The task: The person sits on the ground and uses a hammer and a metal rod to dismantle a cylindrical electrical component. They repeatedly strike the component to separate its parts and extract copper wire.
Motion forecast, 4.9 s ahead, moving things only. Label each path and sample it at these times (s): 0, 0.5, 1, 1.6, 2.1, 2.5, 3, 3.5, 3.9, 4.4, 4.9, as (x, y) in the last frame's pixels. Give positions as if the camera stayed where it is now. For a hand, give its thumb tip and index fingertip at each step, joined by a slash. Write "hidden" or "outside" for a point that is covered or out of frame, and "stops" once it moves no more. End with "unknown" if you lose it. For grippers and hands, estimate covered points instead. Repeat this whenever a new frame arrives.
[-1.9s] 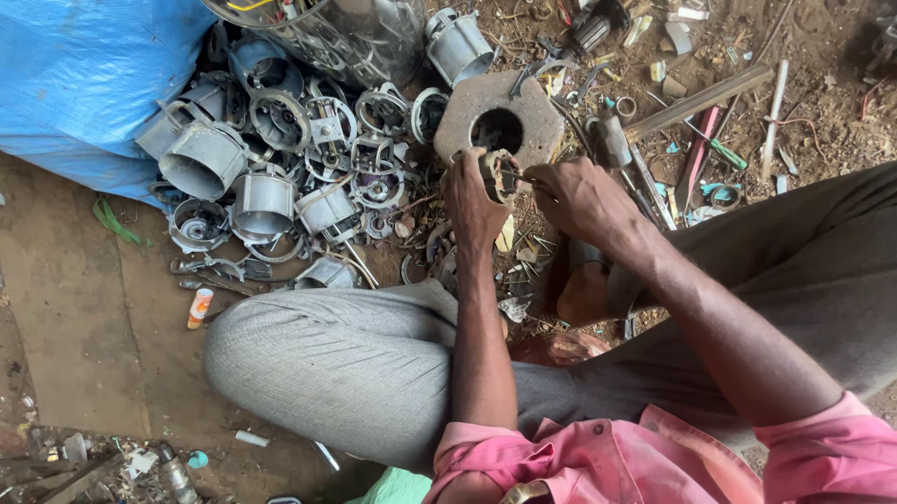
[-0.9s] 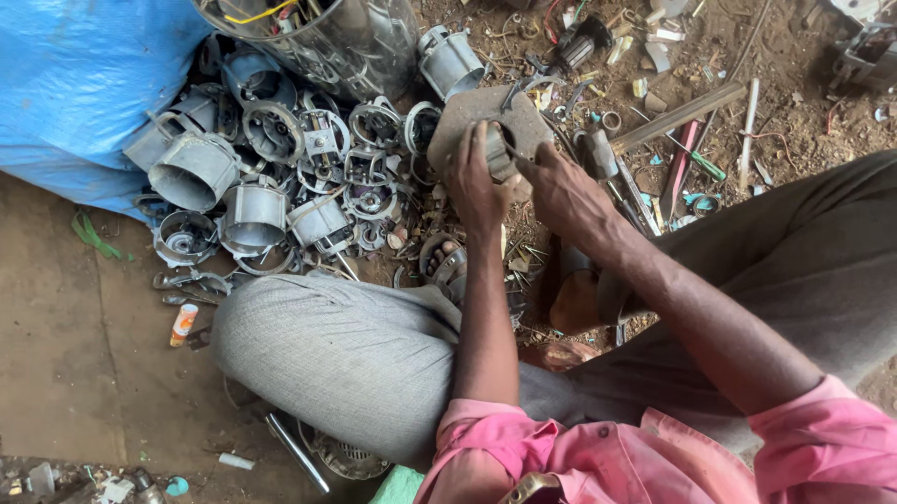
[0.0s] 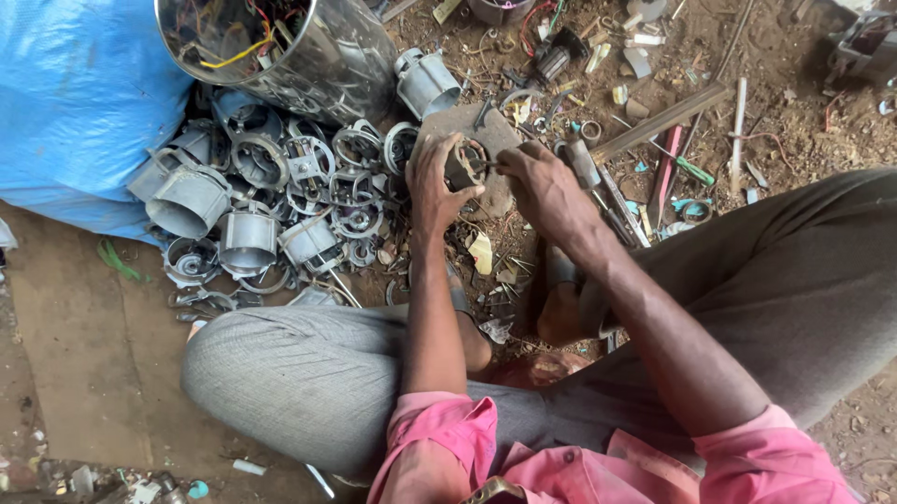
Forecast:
cylindrical motor stator with copper windings: (467, 164) (469, 162) (454, 153) (456, 143) (455, 154) (451, 155) (455, 150) (457, 157) (463, 152) (460, 162) (470, 164)
hammer with wooden handle: (628, 140) (628, 140) (628, 140) (614, 140) (598, 124) (569, 174) (539, 184) (552, 183) (542, 174) (552, 162) (584, 154)
metal rod tool with orange-brown handle: (505, 165) (497, 166) (481, 162) (497, 183) (492, 180) (490, 171) (484, 164) (485, 168) (485, 159) stops
left hand: (484, 193)/(457, 134) (486, 186)/(456, 130) (479, 177)/(464, 142) (496, 197)/(485, 154) (494, 189)/(481, 157) (488, 175)/(476, 156) (487, 177)/(471, 153) (484, 176)/(472, 151) (481, 176)/(470, 150) (482, 169)/(471, 150) (475, 161)/(468, 144)
right hand: (511, 171)/(502, 164) (496, 174)/(491, 159) (485, 192)/(473, 151) (631, 137)/(618, 121) (602, 137)/(625, 146) (556, 217)/(563, 198) (541, 220)/(550, 201) (554, 223)/(555, 225) (550, 211)/(555, 211) (563, 202)/(564, 215) (579, 195)/(575, 209)

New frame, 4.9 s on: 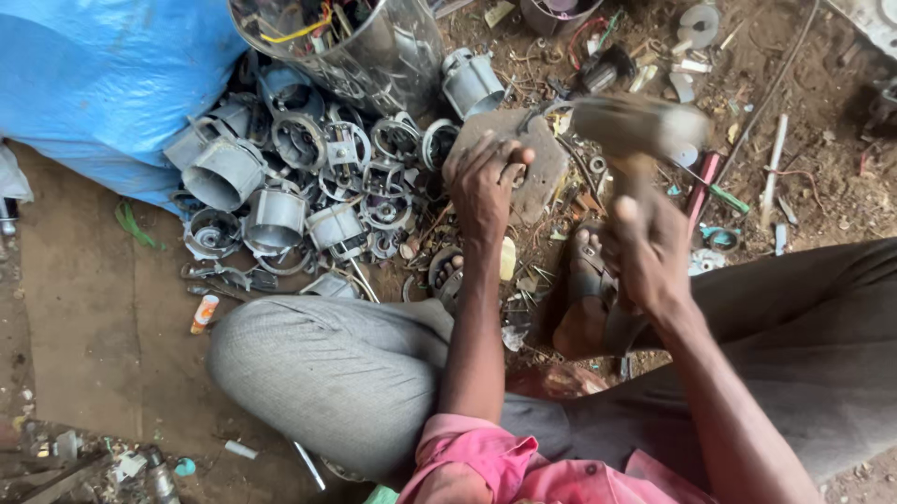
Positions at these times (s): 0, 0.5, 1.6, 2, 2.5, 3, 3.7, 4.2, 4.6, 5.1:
hammer with wooden handle: (635, 168) (626, 160) (646, 146) (576, 182) (533, 220) (531, 218) (618, 202) (607, 231) stops
metal rod tool with orange-brown handle: (519, 155) (520, 146) (511, 155) (512, 155) (531, 163) (531, 169) (526, 176) (522, 168) (531, 187) (520, 167)
left hand: (510, 161)/(506, 143) (512, 160)/(510, 136) (510, 166)/(512, 143) (516, 165)/(512, 137) (530, 174)/(534, 148) (521, 186)/(527, 154) (533, 197)/(492, 137) (504, 167)/(498, 141) (496, 169)/(507, 133) (503, 167)/(489, 140)
right hand: (623, 209)/(614, 222) (611, 193)/(599, 208) (631, 187)/(619, 203) (577, 209)/(565, 221) (536, 218)/(526, 239) (536, 219)/(527, 241) (615, 230)/(617, 196) (517, 172)/(531, 187) (533, 193)/(543, 199) (532, 167)/(541, 173)

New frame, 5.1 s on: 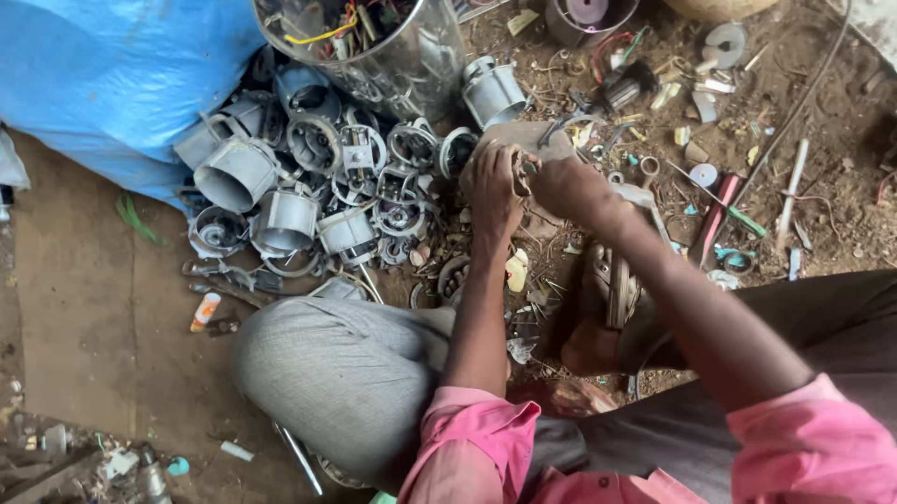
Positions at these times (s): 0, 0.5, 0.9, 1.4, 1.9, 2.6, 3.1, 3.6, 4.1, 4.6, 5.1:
cylindrical motor stator with copper windings: (519, 171) (512, 175) (517, 164) (522, 161) (522, 163) (523, 157) (534, 157) (547, 158) (531, 175) (538, 169) (541, 173)
metal rod tool with orange-brown handle: (541, 175) (537, 177) (533, 173) (540, 175) (542, 174) (547, 165) (549, 174) (550, 184) (551, 193) (566, 185) (626, 187)
left hand: (524, 174)/(513, 146) (509, 144)/(507, 131) (496, 128)/(501, 127) (498, 122)/(508, 125) (499, 127)/(507, 127) (493, 124)/(506, 124) (505, 133)/(510, 137) (519, 115)/(525, 126) (507, 132)/(518, 134) (515, 125)/(533, 124) (516, 128)/(521, 134)
right hand: (553, 176)/(563, 183) (543, 182)/(550, 200) (539, 180)/(542, 183) (554, 187)/(563, 184) (556, 189)/(564, 182) (568, 188)/(571, 176) (532, 203)/(519, 191) (543, 205)/(547, 205) (581, 170)/(577, 159) (573, 204)/(566, 187) (660, 217)/(649, 205)

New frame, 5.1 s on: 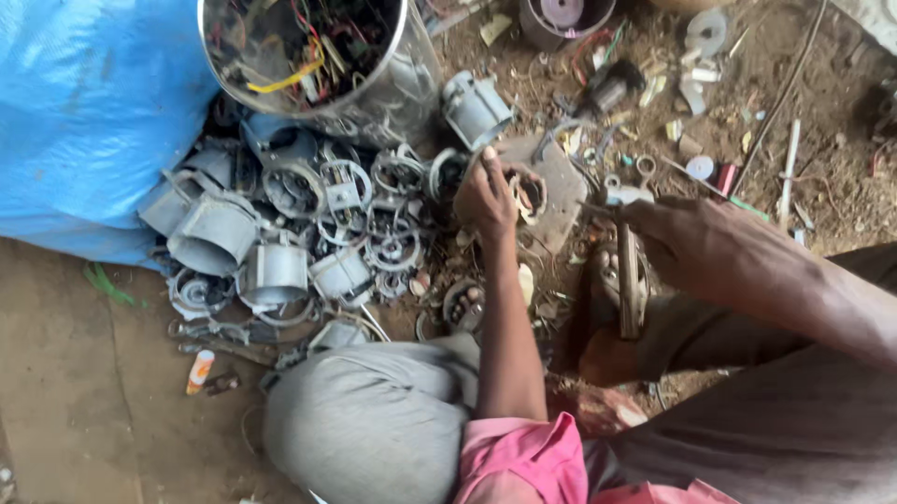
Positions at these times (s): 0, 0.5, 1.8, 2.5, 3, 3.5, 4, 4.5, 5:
cylindrical motor stator with copper windings: (521, 195) (527, 181) (534, 188) (556, 203) stops
hammer with wooden handle: (628, 244) (628, 244) (628, 244) (631, 226) (637, 225) (636, 221) (635, 220) (655, 165) (640, 212)
metal rod tool with orange-brown handle: (614, 211) (599, 203) (566, 200) (519, 153) (538, 163) (541, 164) (544, 161) (548, 163) (542, 173)
left hand: (489, 151)/(494, 153) (548, 209)/(502, 149) (572, 218)/(553, 182) (535, 157)/(521, 144) (544, 181)/(543, 163) (541, 181)/(544, 162) (547, 177)/(553, 159) (554, 178)/(557, 165) (548, 186)/(546, 173)
right hand: (654, 242)/(640, 228) (615, 212)/(612, 201) (583, 208)/(568, 188) (610, 238)/(630, 223) (613, 241)/(626, 257) (624, 233)/(631, 240) (628, 234)/(631, 240) (668, 211)/(644, 202) (658, 256)/(648, 239)

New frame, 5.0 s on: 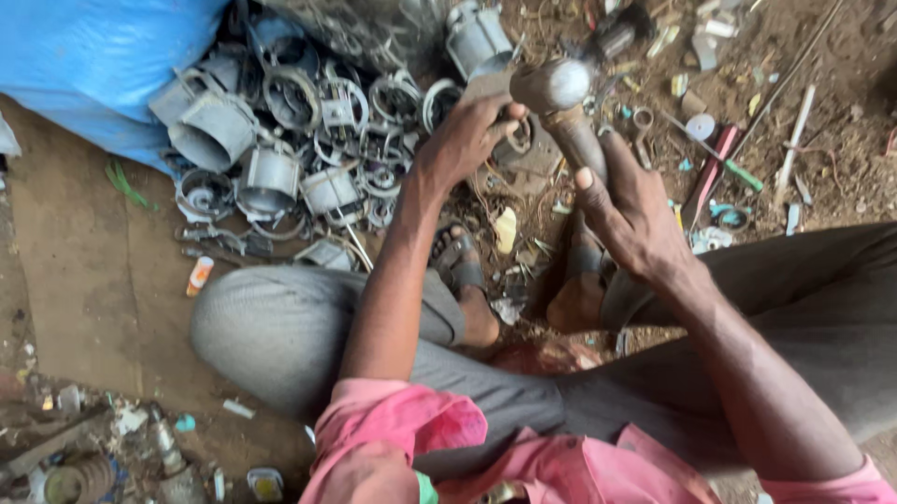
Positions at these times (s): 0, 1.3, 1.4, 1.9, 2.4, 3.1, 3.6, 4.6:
hammer with wooden handle: (569, 130) (561, 145) (541, 155) (543, 175) (537, 180) (538, 173) (538, 172) (538, 105)
metal rod tool with orange-brown handle: (514, 112) (494, 135) (493, 133) (481, 92) (489, 92) (490, 89) (488, 91) (490, 118)
left hand: (517, 125)/(519, 113) (503, 145)/(508, 119) (501, 145)/(507, 121) (492, 107)/(483, 90) (508, 98)/(491, 95) (508, 98)/(489, 94) (509, 101)/(490, 82) (515, 103)/(503, 99)
right hand: (582, 175)/(591, 170) (566, 175)/(559, 179) (551, 181)/(542, 188) (556, 190)/(541, 203) (550, 192)/(534, 210) (551, 191)/(534, 198) (554, 192)/(538, 194) (551, 135)/(562, 144)

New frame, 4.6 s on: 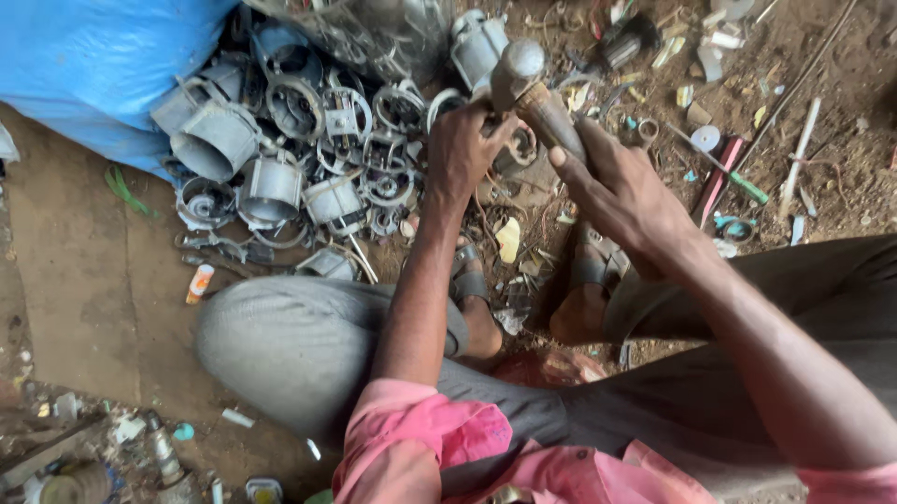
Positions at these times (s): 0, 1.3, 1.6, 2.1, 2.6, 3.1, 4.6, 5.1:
cylindrical motor stator with copper windings: (514, 148) (514, 148) (514, 148) (514, 148) (515, 145) (484, 125) (361, 132) (396, 132)
hammer with wooden handle: (547, 116) (567, 91) (561, 104) (655, 158) (662, 166) stops
metal rod tool with orange-brown handle: (491, 122) (504, 101) (507, 104) (488, 88) (471, 104) (455, 119) (385, 127) (420, 124)
left hand: (516, 107)/(504, 103) (518, 118)/(504, 104) (520, 112)/(503, 106) (488, 79)/(481, 62) (528, 170)/(489, 147) (477, 116)/(457, 143) (432, 134)/(387, 130) (456, 142)/(411, 135)
right hand: (557, 144)/(566, 152) (588, 125)/(588, 120) (578, 137)/(572, 136) (645, 169)/(636, 149) (594, 189)/(591, 183) (535, 188)/(536, 157) unknown

